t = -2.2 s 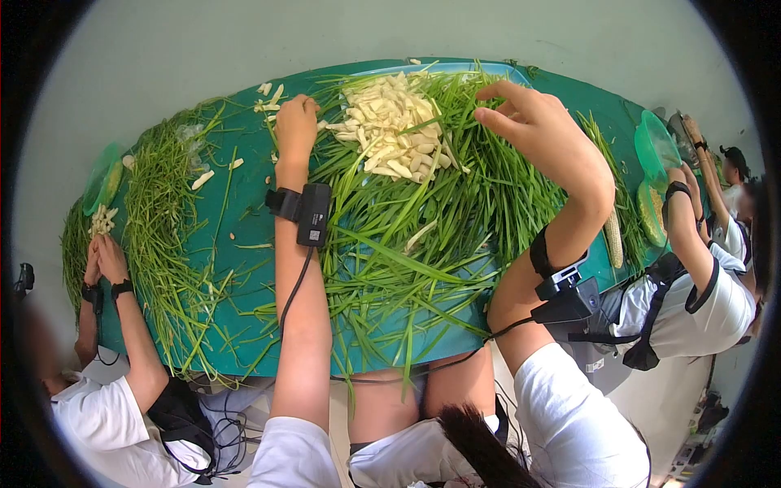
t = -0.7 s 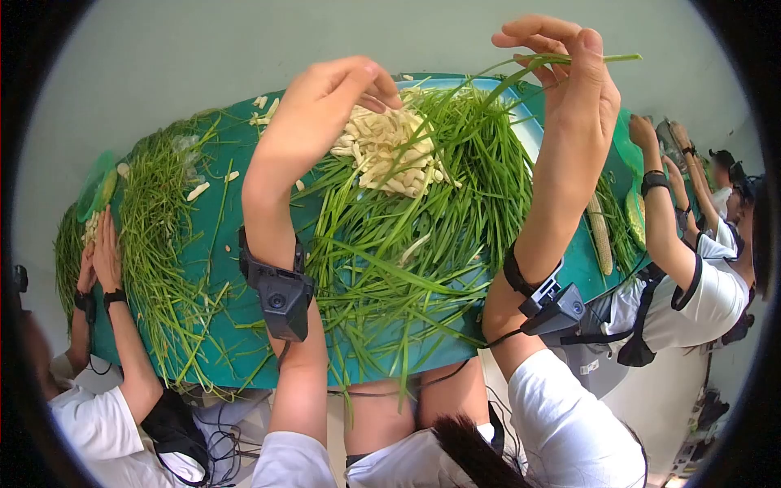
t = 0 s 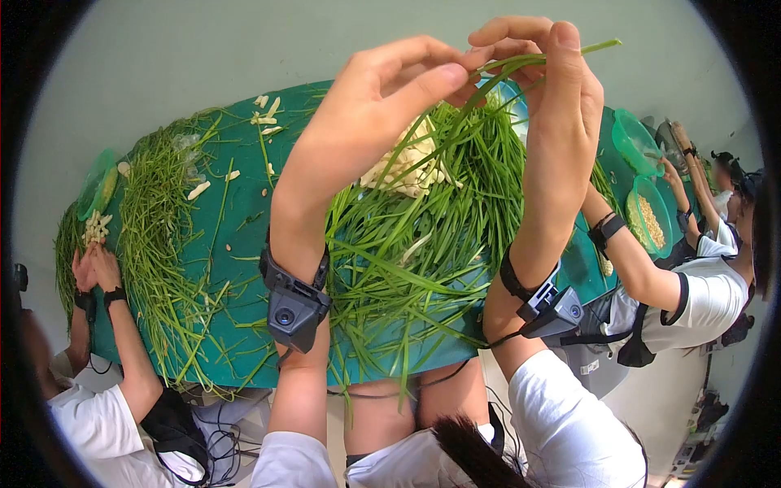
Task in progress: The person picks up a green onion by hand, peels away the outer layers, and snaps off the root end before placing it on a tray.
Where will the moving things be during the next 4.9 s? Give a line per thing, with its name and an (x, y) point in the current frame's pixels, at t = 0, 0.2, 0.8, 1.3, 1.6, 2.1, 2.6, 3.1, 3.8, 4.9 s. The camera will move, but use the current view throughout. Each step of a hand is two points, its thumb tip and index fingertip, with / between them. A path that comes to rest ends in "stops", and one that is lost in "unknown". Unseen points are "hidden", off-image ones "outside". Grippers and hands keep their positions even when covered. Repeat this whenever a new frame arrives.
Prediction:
green onion stalk: (498, 71) (498, 71) (516, 92) (520, 92) (505, 106) (501, 89) (490, 81) (511, 96) (559, 96) (623, 208)
left hand: (467, 76)/(476, 71) (466, 67)/(482, 65) (447, 88)/(452, 86) (431, 97)/(440, 91) (477, 90)/(497, 80) (461, 91)/(469, 78) (456, 87)/(450, 81) (384, 21)/(400, 16) (287, 71)/(276, 58) (317, 93)/(314, 124)
right hand: (575, 25)/(485, 36) (575, 26)/(482, 38) (620, 51)/(559, 87) (625, 47)/(558, 86) (603, 39)/(533, 95) (605, 39)/(544, 92) (474, 82)/(516, 82) (520, 70)/(550, 80) (563, 57)/(549, 41) (707, 168)/(693, 157)

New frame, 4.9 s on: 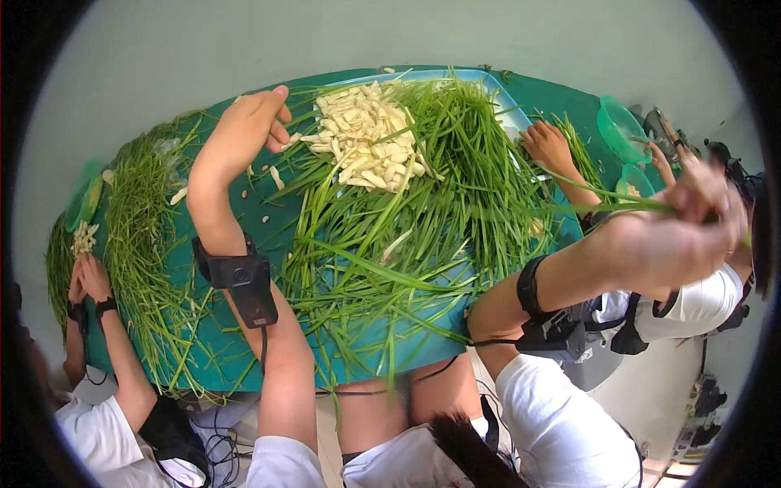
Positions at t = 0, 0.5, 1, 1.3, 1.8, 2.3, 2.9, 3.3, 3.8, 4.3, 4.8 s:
green onion stalk: hidden hidden hidden (311, 95) (280, 94) (323, 39) (467, 111) (428, 116) (364, 152) (367, 160) (362, 124)
left hand: (286, 89)/(285, 122) (292, 113)/(288, 113) (316, 104)/(317, 88) (307, 105)/(300, 106) (279, 96)/(278, 104) (313, 44)/(320, 72) (422, 113)/(432, 112) (419, 120)/(400, 165) (415, 76)/(403, 126) (417, 94)/(415, 140) (361, 90)/(380, 103)
right hand: (710, 166)/(694, 153) (521, 71)/(527, 64) (534, 72)/(531, 64) (523, 74)/(519, 69) (516, 89)/(513, 78) (508, 101)/(505, 98) (500, 56)/(478, 84) (486, 51)/(484, 86) (477, 54)/(462, 37) (450, 59)/(459, 73) (438, 76)/(427, 68)

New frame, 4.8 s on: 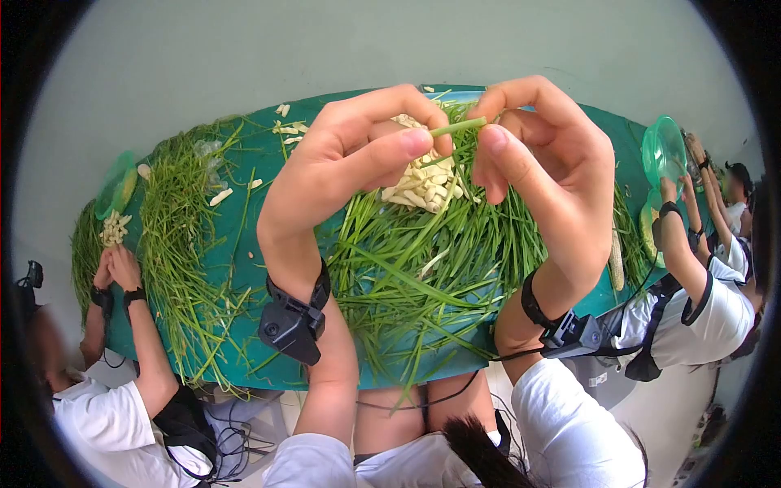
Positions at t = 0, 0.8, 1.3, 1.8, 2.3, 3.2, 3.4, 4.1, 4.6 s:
green onion stalk: (425, 165) (423, 150) (434, 154) (432, 155) (446, 152) (381, 140) (371, 132) (363, 130) (379, 135)
left hand: (427, 136)/(439, 145) (422, 137)/(433, 137) (427, 139)/(442, 152) (426, 129)/(410, 191) (437, 121)/(433, 181) (420, 74)/(438, 113) (396, 61)/(419, 102) (462, 164)/(448, 141) (460, 117)/(434, 169)
right hand: (491, 129)/(481, 119) (477, 138)/(481, 122) (487, 174)/(497, 164) (493, 174)/(497, 160) (484, 169)/(497, 160) (485, 183)/(496, 170) (497, 178)/(507, 164) (508, 161)/(514, 150) (499, 169)/(510, 160)

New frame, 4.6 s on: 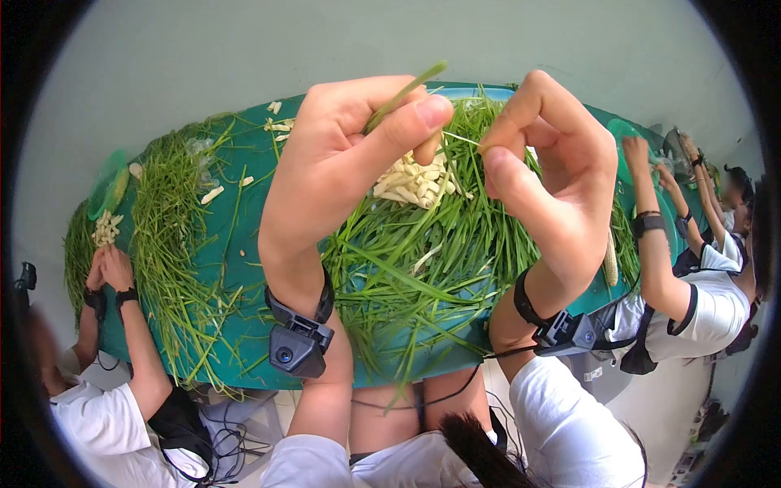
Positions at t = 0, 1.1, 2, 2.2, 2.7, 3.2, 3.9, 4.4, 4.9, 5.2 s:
green onion stalk: (372, 124) (316, 92) (338, 100) (310, 108) (296, 114) (259, 105) (338, 114) (393, 141) (428, 150) (440, 125)
left hand: (452, 106)/(428, 158) (383, 99)/(355, 95) (397, 119)/(385, 106) (378, 116)/(368, 103) (342, 101)/(340, 114) (302, 79)/(294, 102) (410, 112)/(405, 93) (442, 158)/(417, 161) (453, 171)/(436, 168) (466, 152)/(453, 151)
right hand: (492, 158)/(503, 149) (693, 178)/(684, 164) (662, 130)/(671, 114) (639, 111)/(654, 87) (530, 93)/(512, 88) (562, 100)/(535, 99) (513, 124)/(487, 123) (463, 145)/(458, 133) (467, 140)/(480, 124) (484, 118)/(487, 99)

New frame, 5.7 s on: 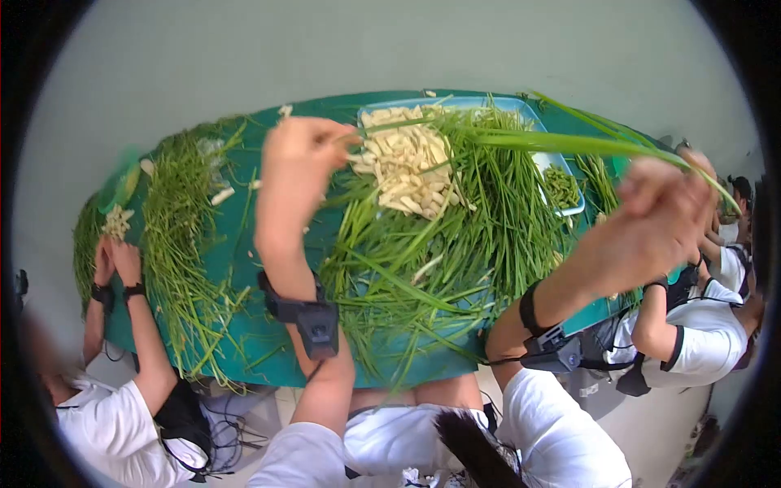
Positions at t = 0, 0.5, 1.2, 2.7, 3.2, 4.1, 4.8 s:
green onion stalk: hidden hidden hidden (406, 193) (426, 170) (426, 170) (424, 197)
left hand: (347, 134)/(352, 141) (306, 124)/(285, 156) (318, 138)/(306, 151) (413, 156)/(422, 144) (416, 146)/(436, 124) (439, 167)/(445, 126) (448, 198)/(448, 160)
right hand: (693, 180)/(679, 151) (601, 124)/(611, 128) (582, 144)/(576, 145) (504, 175)/(500, 170) (464, 186)/(468, 176) (461, 183)/(464, 180) (503, 181)/(490, 181)

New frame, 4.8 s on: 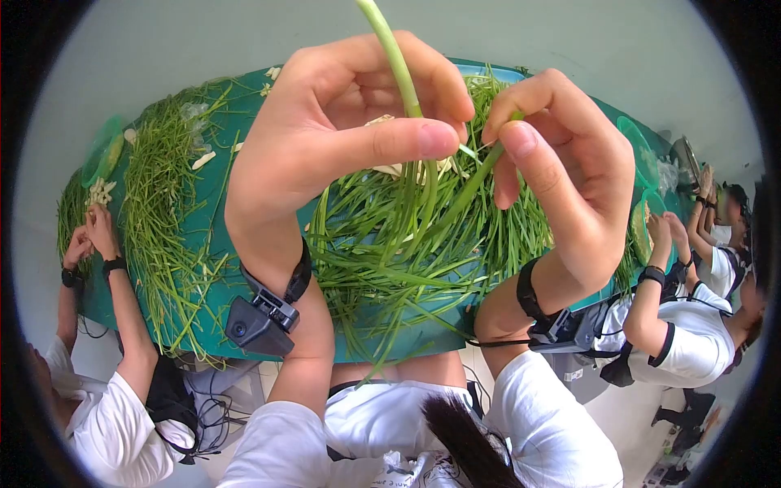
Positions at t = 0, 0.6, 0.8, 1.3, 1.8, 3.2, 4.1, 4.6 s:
green onion stalk: (421, 140) (409, 151) (390, 137) (399, 135) (384, 131) (362, 107) (347, 103) (353, 96)
flat green onion leaf: (464, 198) (462, 185) (459, 195) (480, 177) (465, 171) (429, 141) (428, 128) (438, 122)
left hand: (452, 141)/(451, 102) (462, 143)/(484, 130) (476, 139)/(484, 136) (481, 140)/(471, 137) (468, 132)/(464, 122) (449, 86)/(447, 80) (423, 65)/(430, 76) (443, 59)/(450, 48)
right hand: (515, 129)/(497, 131) (577, 100)/(547, 103) (543, 98)/(528, 97) (518, 105)/(539, 81) (507, 113)/(523, 69) (482, 99)/(488, 61) (465, 95)/(461, 71) (466, 82)/(477, 43)

